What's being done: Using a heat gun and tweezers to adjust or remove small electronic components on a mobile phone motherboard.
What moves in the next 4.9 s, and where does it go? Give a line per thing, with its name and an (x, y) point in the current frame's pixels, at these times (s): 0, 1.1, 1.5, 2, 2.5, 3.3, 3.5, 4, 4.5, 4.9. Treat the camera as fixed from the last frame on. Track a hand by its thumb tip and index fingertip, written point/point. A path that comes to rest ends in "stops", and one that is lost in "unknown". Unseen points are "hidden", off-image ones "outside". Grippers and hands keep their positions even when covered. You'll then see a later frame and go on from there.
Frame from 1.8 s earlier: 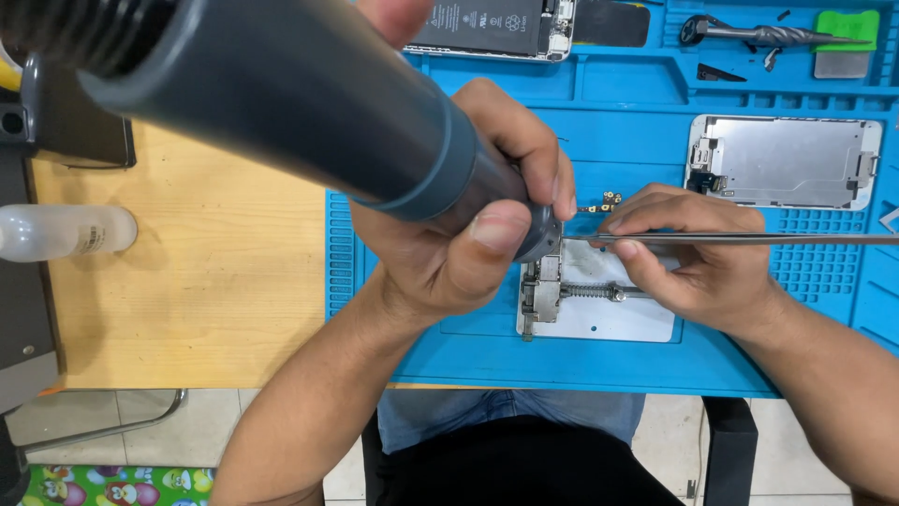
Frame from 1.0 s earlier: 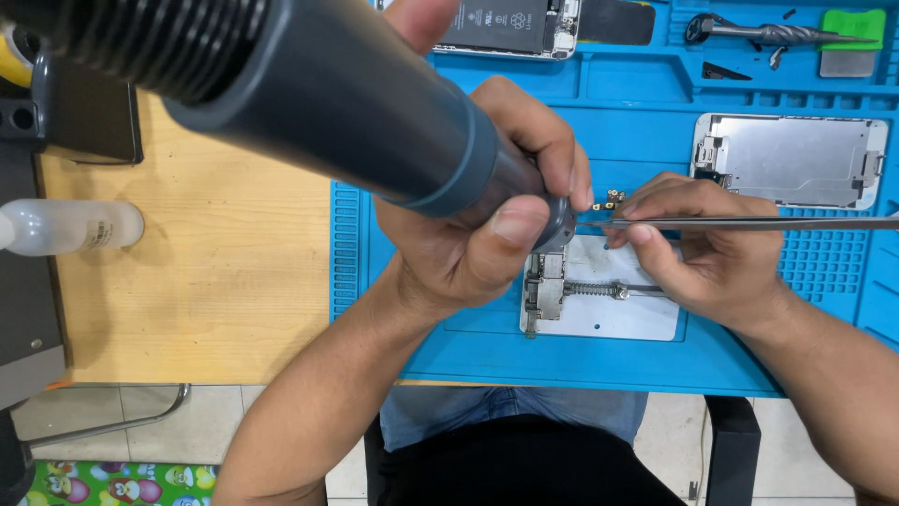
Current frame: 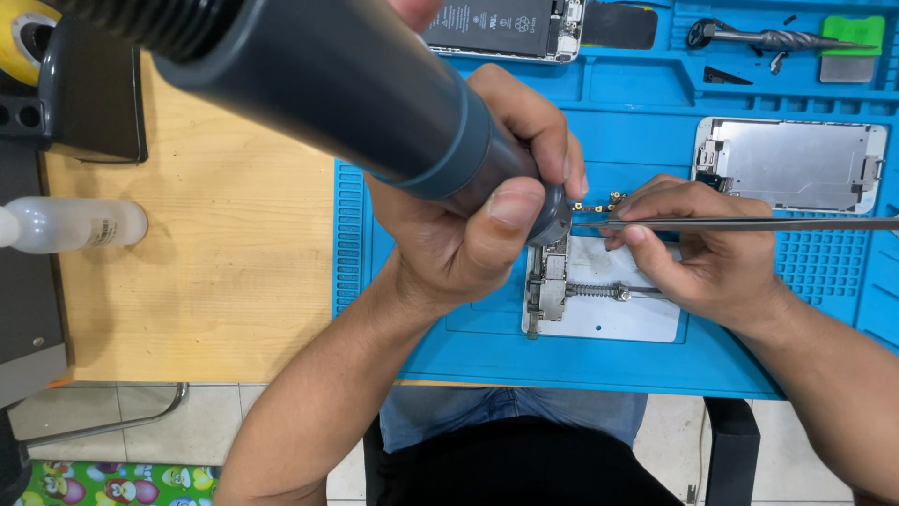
dark grey heat gun: (382, 101) (415, 125) (388, 115) (417, 106) (403, 120) (406, 111) (400, 119) (380, 91) (404, 118) (378, 103)
left hand: (532, 188)/(514, 106) (563, 219)/(502, 40) (538, 196)/(485, 55) (560, 202)/(537, 65) (549, 207)/(456, 13) (547, 208)/(468, 12) (546, 208)/(455, 17) (531, 185)/(461, 27) (547, 205)/(465, 18) (529, 184)/(433, 1)

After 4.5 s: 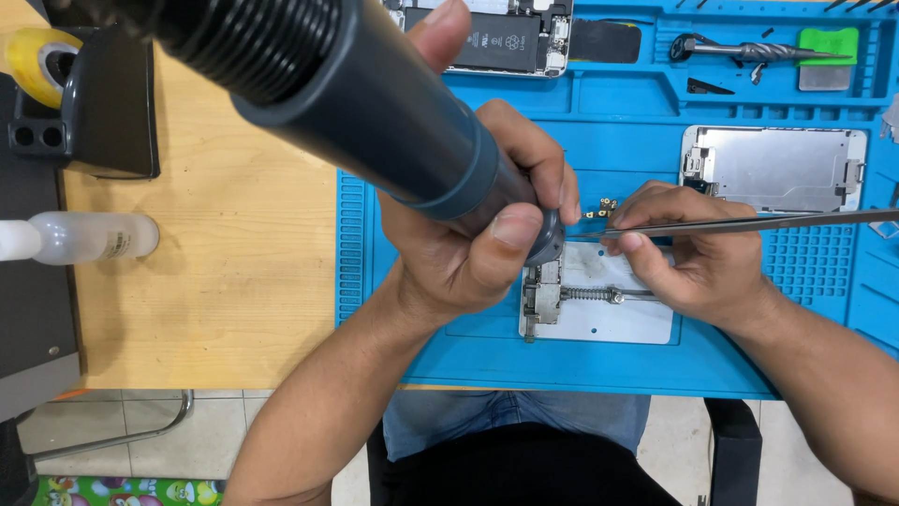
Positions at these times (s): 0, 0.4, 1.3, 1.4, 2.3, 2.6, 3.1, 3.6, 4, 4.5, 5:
dark grey heat gun: (400, 134) (376, 121) (393, 121) (396, 119) (420, 149) (395, 138) (382, 139) (377, 138) (374, 141) (380, 131) (363, 133)
long metal tweezers: (742, 225) (742, 226) (744, 225) (745, 225) (645, 303) (650, 288) (732, 210) (744, 242) (757, 236) (760, 232) (765, 226)
metal clamp holder with phone motherboard: (596, 294) (596, 294) (596, 294) (596, 294) (594, 287) (596, 270) stops
left hand: (532, 211)/(455, 43) (515, 192)/(425, 28) (526, 196)/(441, 33) (528, 197)/(446, 33) (541, 221)/(469, 53) (518, 216)/(436, 25) (505, 196)/(415, 33) (498, 187)/(398, 36) (499, 192)/(400, 37) (499, 186)/(404, 25) (489, 174)/(382, 27)
right hand: (622, 241)/(621, 225) (622, 242)/(620, 223) (624, 239)/(622, 220) (623, 240)/(624, 222) (612, 311)/(621, 282) (612, 289)/(628, 269) (656, 168)/(648, 118) (663, 217)/(623, 176) (684, 211)/(634, 175) (689, 209)/(638, 171) (678, 188)/(670, 160)

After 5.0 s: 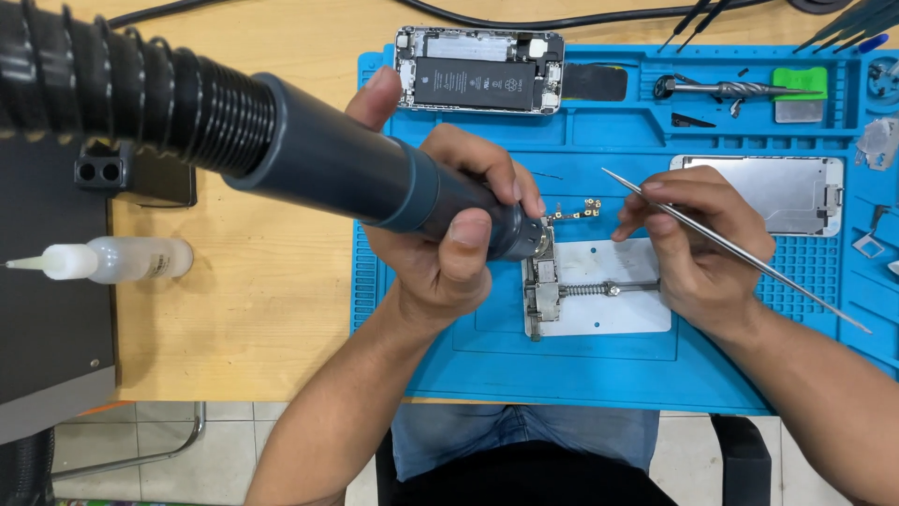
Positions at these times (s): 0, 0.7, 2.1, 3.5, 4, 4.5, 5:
dark grey heat gun: (377, 176) (375, 163) (392, 155) (393, 170) stops
long metal tweezers: (736, 250) (738, 228) (703, 233) stops
left hand: (480, 208)/(393, 91) (482, 199)/(397, 77) (492, 207)/(427, 73) (497, 216)/(421, 91) (499, 217)/(426, 86) (504, 219)/(436, 92) (501, 217)/(428, 87)
right hand: (657, 217)/(650, 191) (647, 224)/(620, 219) (594, 242)/(578, 236) stops

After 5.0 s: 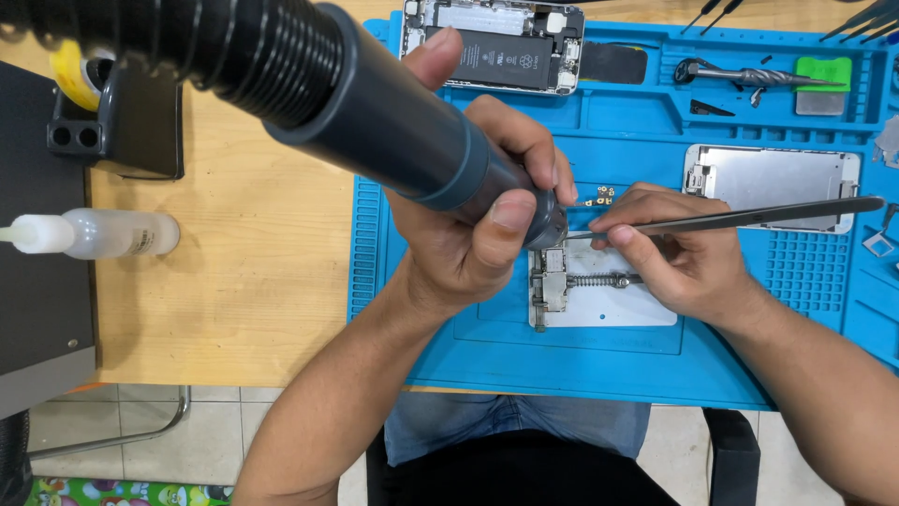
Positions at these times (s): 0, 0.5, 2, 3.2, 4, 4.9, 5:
dark grey heat gun: (414, 138) (417, 137) (405, 122) (412, 129) (303, 120) (359, 125) (376, 128)
long metal tweezers: (726, 219) (726, 219) (723, 230) (719, 229) (752, 264) (754, 234) (751, 236)
left hand: (527, 198)/(450, 49) (527, 198)/(454, 51) (519, 183)/(441, 37) (526, 189)/(454, 38) (421, 123)/(459, 141) (483, 170)/(380, 43) (496, 182)/(407, 52)
right hand: (611, 231)/(595, 224) (609, 231)/(594, 224) (606, 232)/(589, 225) (603, 234)/(587, 225) (660, 244)/(632, 231) (683, 223)/(640, 215) (677, 224)/(637, 216)

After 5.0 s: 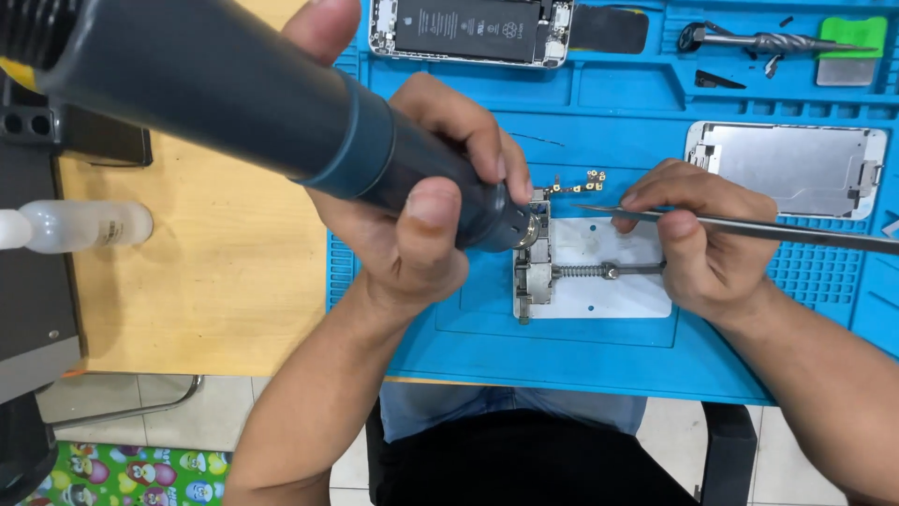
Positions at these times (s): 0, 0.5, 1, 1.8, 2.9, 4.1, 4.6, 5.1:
dark grey heat gun: (309, 119) (329, 142) (341, 141) (347, 141) (358, 140) (351, 132) (373, 154) (338, 137)
long metal tweezers: (751, 229) (721, 220) (729, 221) (731, 221) (729, 227) (730, 234) stops
left hand: (445, 183)/(351, 26) (473, 188)/(394, 65) (485, 211)/(439, 96) (483, 202)/(401, 41) (491, 209)/(418, 42) (488, 204)/(409, 35) (502, 213)/(420, 43) (481, 207)/(393, 35)
right hand: (670, 215)/(630, 202) (658, 208)/(628, 196) (655, 208)/(622, 198) (652, 209)/(621, 196) (650, 214)/(619, 200) (645, 220)/(611, 209) stops

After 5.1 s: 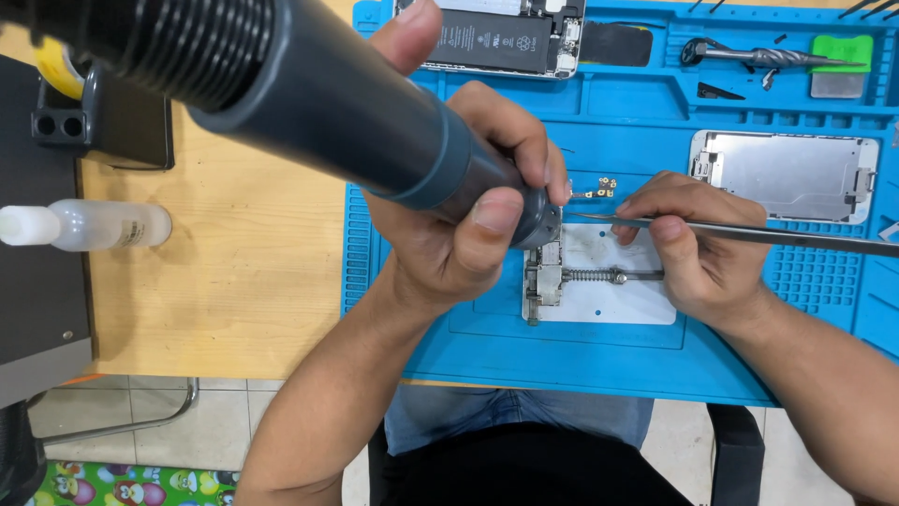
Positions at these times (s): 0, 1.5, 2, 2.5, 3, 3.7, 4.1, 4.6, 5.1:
dark grey heat gun: (379, 129) (400, 120) (397, 122) (380, 118) (392, 128) (402, 124) (393, 139) (422, 148) (221, 306)
long metal tweezers: (739, 233) (744, 231) (746, 231) (743, 232) (746, 232) (749, 231) (747, 228) (748, 231) (762, 255)
left hand: (513, 195)/(432, 37) (527, 187)/(452, 29) (525, 185)/(446, 29) (512, 182)/(420, 20) (521, 192)/(441, 35) (525, 190)/(449, 35) (521, 181)/(430, 37) (539, 200)/(470, 44) (352, 351)/(371, 194)
right hand: (657, 219)/(622, 211) (660, 216)/(625, 206) (661, 216)/(625, 206) (659, 215)/(624, 208) (659, 215)/(623, 208) (661, 213)/(625, 206) (660, 215)/(625, 205) (659, 214)/(625, 205) (693, 237)/(655, 189)

